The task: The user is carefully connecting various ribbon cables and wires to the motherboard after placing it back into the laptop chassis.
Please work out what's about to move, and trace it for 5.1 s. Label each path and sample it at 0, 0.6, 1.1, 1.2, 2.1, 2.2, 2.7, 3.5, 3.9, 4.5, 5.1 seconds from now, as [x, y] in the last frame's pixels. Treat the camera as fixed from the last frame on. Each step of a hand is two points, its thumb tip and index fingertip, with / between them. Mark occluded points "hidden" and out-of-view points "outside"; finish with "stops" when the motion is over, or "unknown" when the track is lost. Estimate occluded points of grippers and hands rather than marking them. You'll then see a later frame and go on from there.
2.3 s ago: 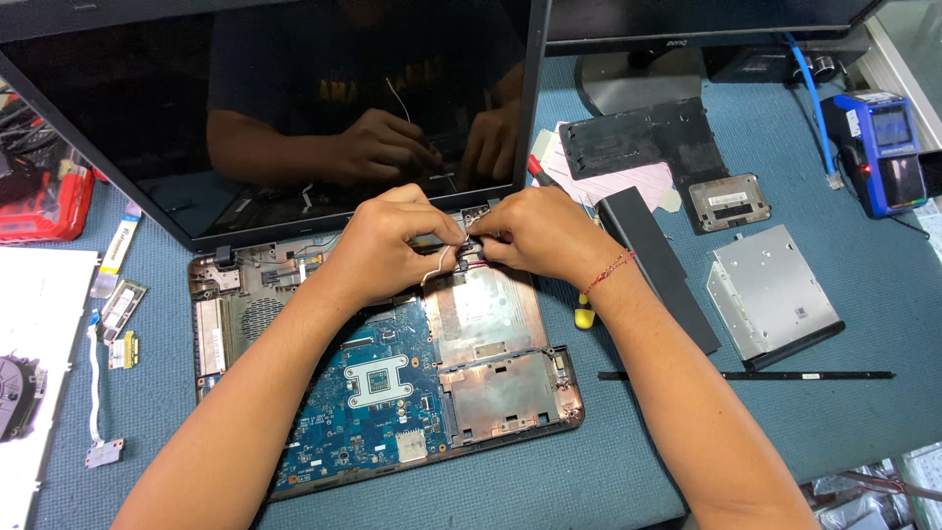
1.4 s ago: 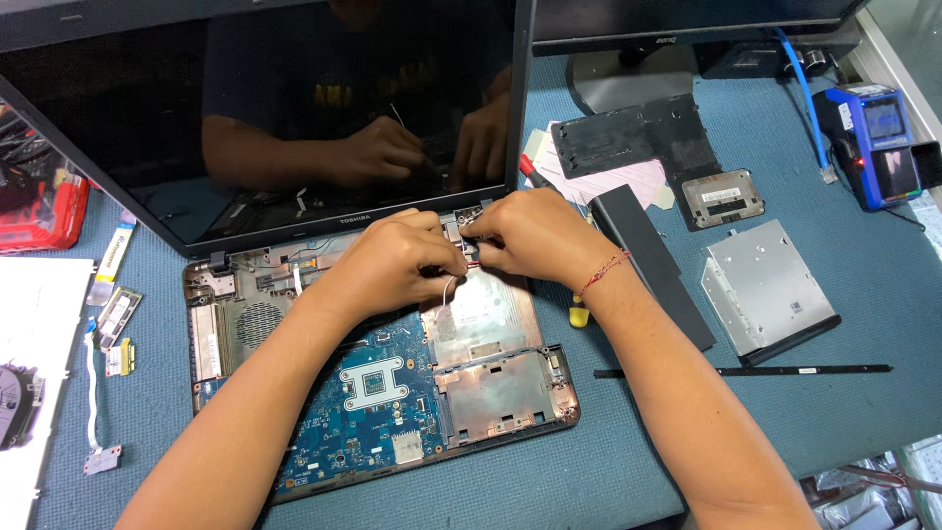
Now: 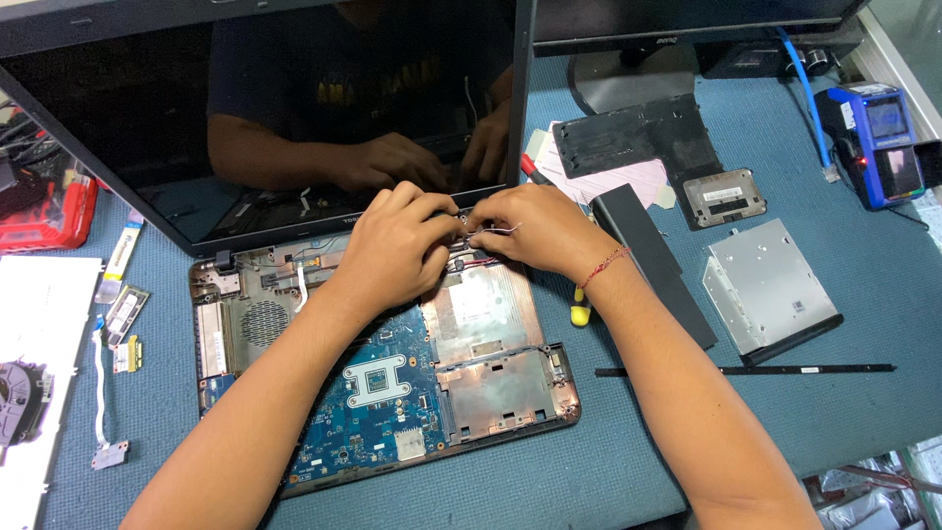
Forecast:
thin white antenna wire: [490, 230] [493, 236] [497, 223] [497, 223] [499, 218] [500, 230] [505, 250] [485, 249] [467, 271] [471, 254] [471, 249]
left hand: [440, 239]/[455, 232] [439, 239]/[456, 231] [440, 242]/[459, 235] [438, 243]/[460, 236] [467, 263]/[466, 241] [461, 254]/[466, 238] [453, 253]/[462, 240] stops
right hand: [477, 239]/[473, 232] [488, 244]/[483, 243] [481, 243]/[484, 232] [480, 247]/[488, 233] [475, 244]/[489, 229] [472, 249]/[486, 239] [483, 255]/[489, 243] [488, 256]/[497, 250] [466, 285]/[461, 285] [486, 256]/[479, 254] [486, 247]/[486, 242]

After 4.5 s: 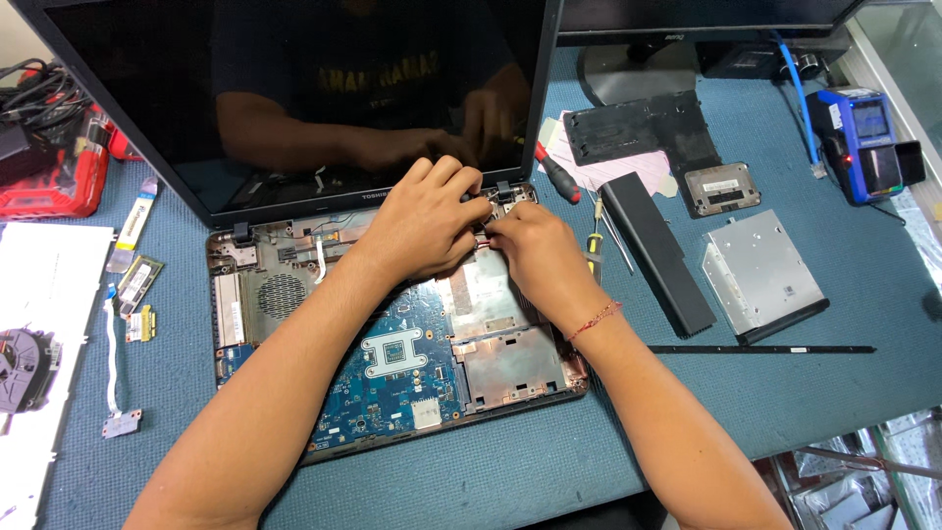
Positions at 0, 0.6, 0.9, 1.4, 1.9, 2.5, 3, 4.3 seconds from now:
thin white antenna wire: [484, 234] [484, 229] [486, 225] [483, 228] [496, 229] [499, 237] [504, 231] [490, 235]
left hand: [469, 229]/[472, 221] [468, 229]/[473, 221] [466, 228]/[475, 220] [468, 230]/[470, 215] [468, 231]/[469, 216] [469, 233]/[467, 191] [475, 229]/[469, 204] [481, 238]/[477, 231]
right hand: [497, 238]/[491, 235] [498, 229]/[498, 223] [494, 228]/[496, 222] [497, 231]/[489, 227] [485, 234]/[502, 216] [514, 251]/[512, 236] [516, 238]/[514, 222] [490, 258]/[489, 213]

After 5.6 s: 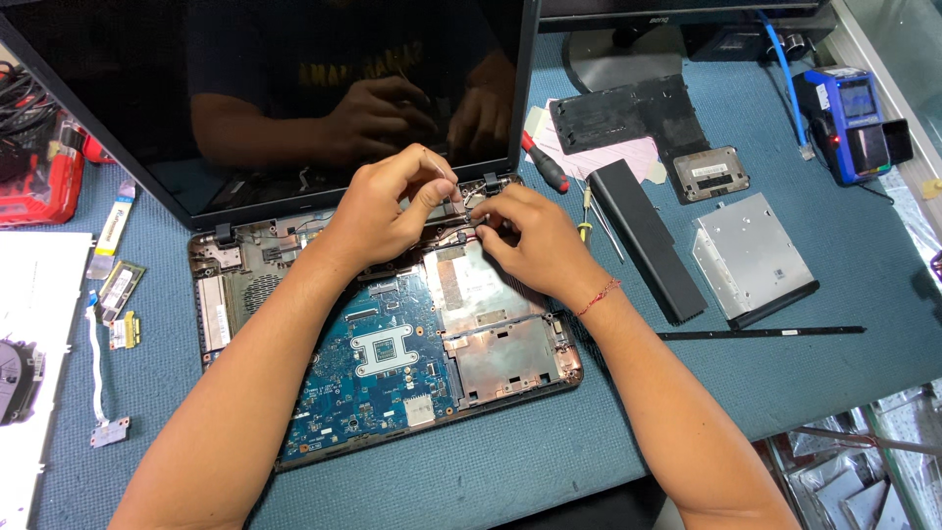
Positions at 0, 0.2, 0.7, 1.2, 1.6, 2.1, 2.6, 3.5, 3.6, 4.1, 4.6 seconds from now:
thin white antenna wire: [458, 203] [455, 200] [462, 202] [461, 199] [459, 205] [460, 212] [462, 213] [462, 215] [462, 217] [467, 219] [446, 230]
left hand: [456, 178]/[453, 185] [452, 174]/[454, 177] [454, 209]/[452, 203] [452, 211]/[451, 203] [453, 233]/[451, 208] [449, 239]/[440, 230] [440, 241]/[443, 231] [443, 227]/[441, 236] [444, 230]/[443, 238] [438, 233]/[437, 243] [408, 246]/[412, 238]
right hand: [480, 231]/[474, 218] [474, 233]/[465, 221] [476, 235]/[466, 228] [480, 236]/[469, 227] [481, 242]/[474, 238] [482, 248]/[475, 241] [483, 248]/[479, 239] [483, 246]/[477, 238] [483, 247]/[478, 239] [482, 247]/[476, 237] [484, 249]/[474, 231]

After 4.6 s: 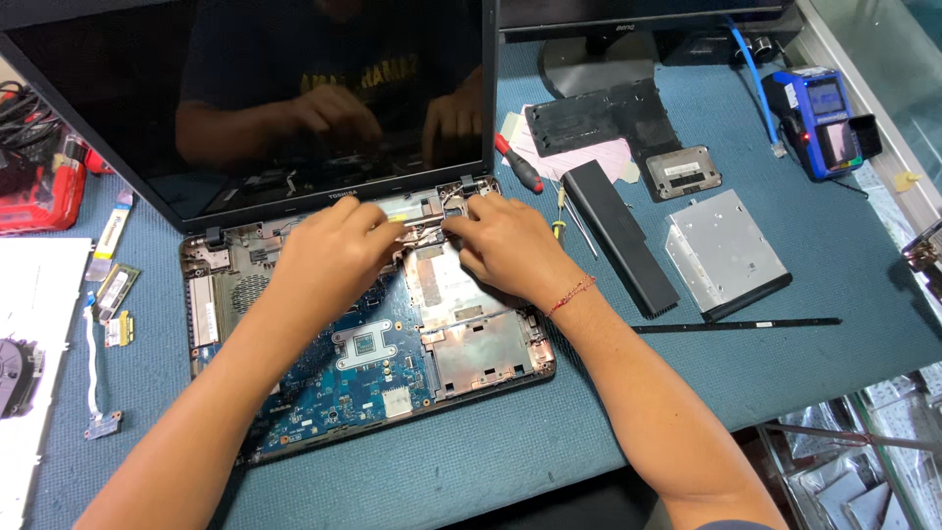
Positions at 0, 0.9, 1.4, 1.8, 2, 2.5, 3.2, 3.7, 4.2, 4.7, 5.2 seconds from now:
thin white antenna wire: [424, 228] [385, 244] [400, 246] stops
left hand: [387, 243]/[391, 235] [344, 252]/[351, 247] [356, 265]/[368, 257] [358, 261]/[366, 252] [351, 251]/[356, 244] [349, 257]/[356, 250] [338, 244]/[353, 243] [341, 241]/[354, 251] [342, 237]/[357, 243] [343, 240]/[357, 243] [347, 246]/[356, 245]
right hand: [462, 246]/[453, 230] [427, 247]/[416, 234] [434, 240]/[416, 228] [456, 230]/[432, 219] [449, 238]/[424, 231] [447, 243]/[425, 236] [445, 247]/[424, 239] [445, 249]/[423, 239] [447, 251]/[426, 236] [435, 247]/[426, 241] [439, 245]/[427, 237]

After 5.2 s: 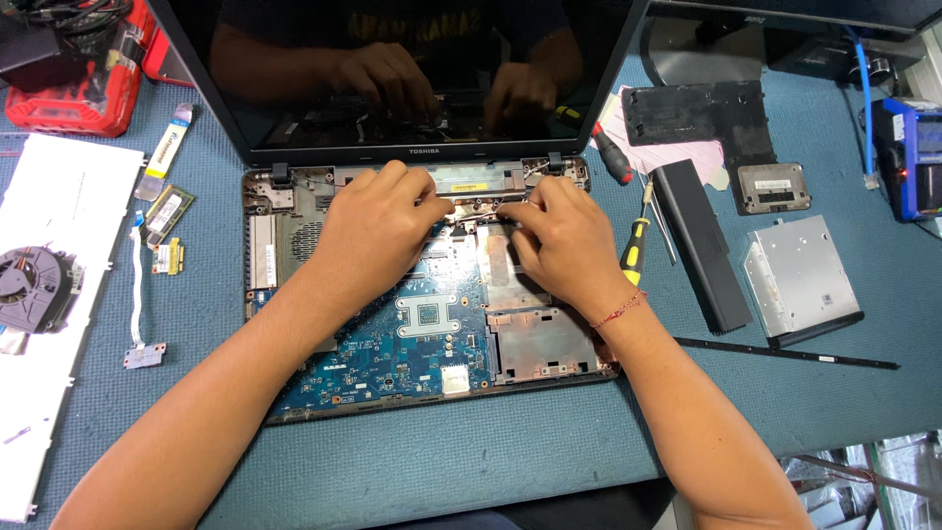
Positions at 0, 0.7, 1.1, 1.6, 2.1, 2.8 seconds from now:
left hand: [429, 209]/[439, 210] [435, 215]/[451, 217] [437, 215]/[455, 212] [428, 214]/[444, 217] [430, 211]/[449, 214] [448, 212]/[462, 209]

